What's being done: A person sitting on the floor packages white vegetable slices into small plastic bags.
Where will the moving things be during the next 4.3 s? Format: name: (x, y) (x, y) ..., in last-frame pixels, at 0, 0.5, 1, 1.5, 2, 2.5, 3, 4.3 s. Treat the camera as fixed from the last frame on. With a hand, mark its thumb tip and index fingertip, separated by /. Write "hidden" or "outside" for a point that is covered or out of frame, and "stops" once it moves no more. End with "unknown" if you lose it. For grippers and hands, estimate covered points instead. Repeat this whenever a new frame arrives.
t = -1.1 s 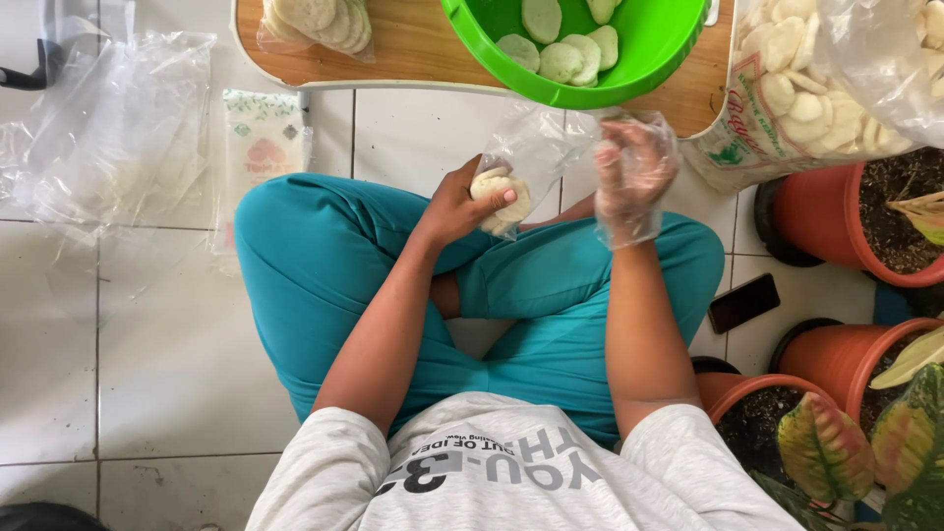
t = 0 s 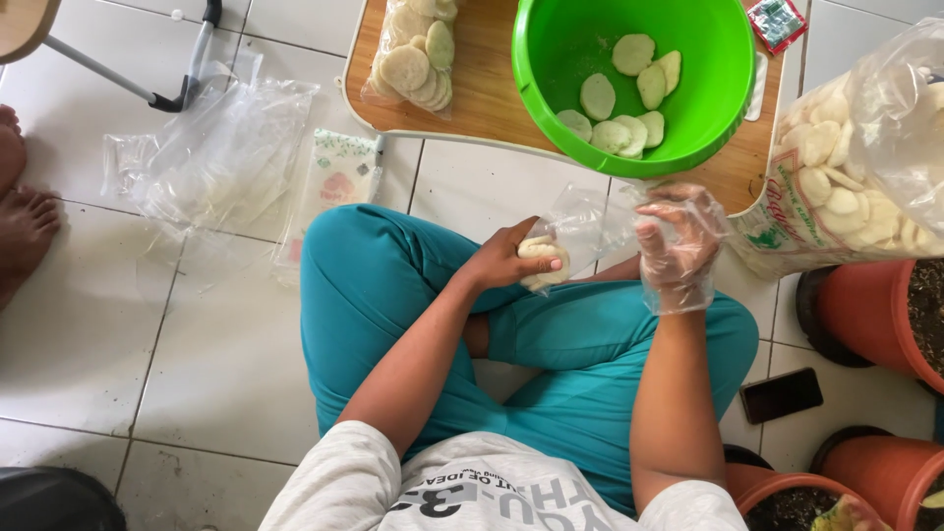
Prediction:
small clear plastic bag of white slices: (558, 248) (561, 249) (577, 251) (572, 238) (558, 229) (564, 235) (567, 256) (572, 274)
white oval vegetable slice: (597, 96) (597, 96) (597, 96) (597, 96) (600, 100) (692, 79) (707, 209) (593, 269)
left hand: (564, 269)/(555, 233) (578, 277)/(550, 228) (560, 288)/(572, 249) (555, 278)/(567, 238) (549, 268)/(552, 216) (551, 266)/(557, 232) (554, 274)/(556, 255) (556, 292)/(562, 276)
right hand: (634, 227)/(639, 220) (603, 219)/(620, 226) (618, 234)/(631, 234) (654, 89)/(663, 77) (603, 113)/(627, 93) (687, 77)/(708, 66) (769, 246)/(723, 200) (610, 271)/(608, 259)

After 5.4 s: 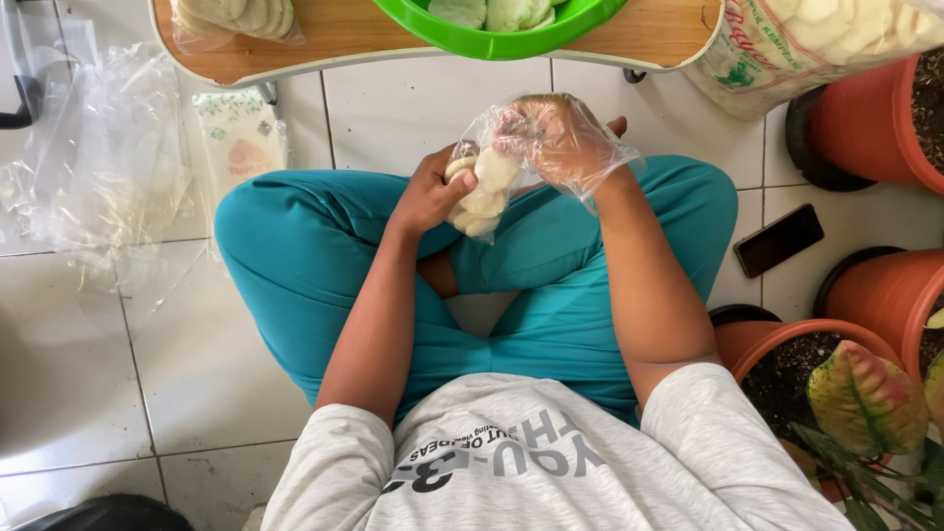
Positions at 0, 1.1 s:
left hand: (481, 175)/(483, 171) (506, 203)/(481, 158)
right hand: (493, 147)/(500, 143) (525, 154)/(524, 153)

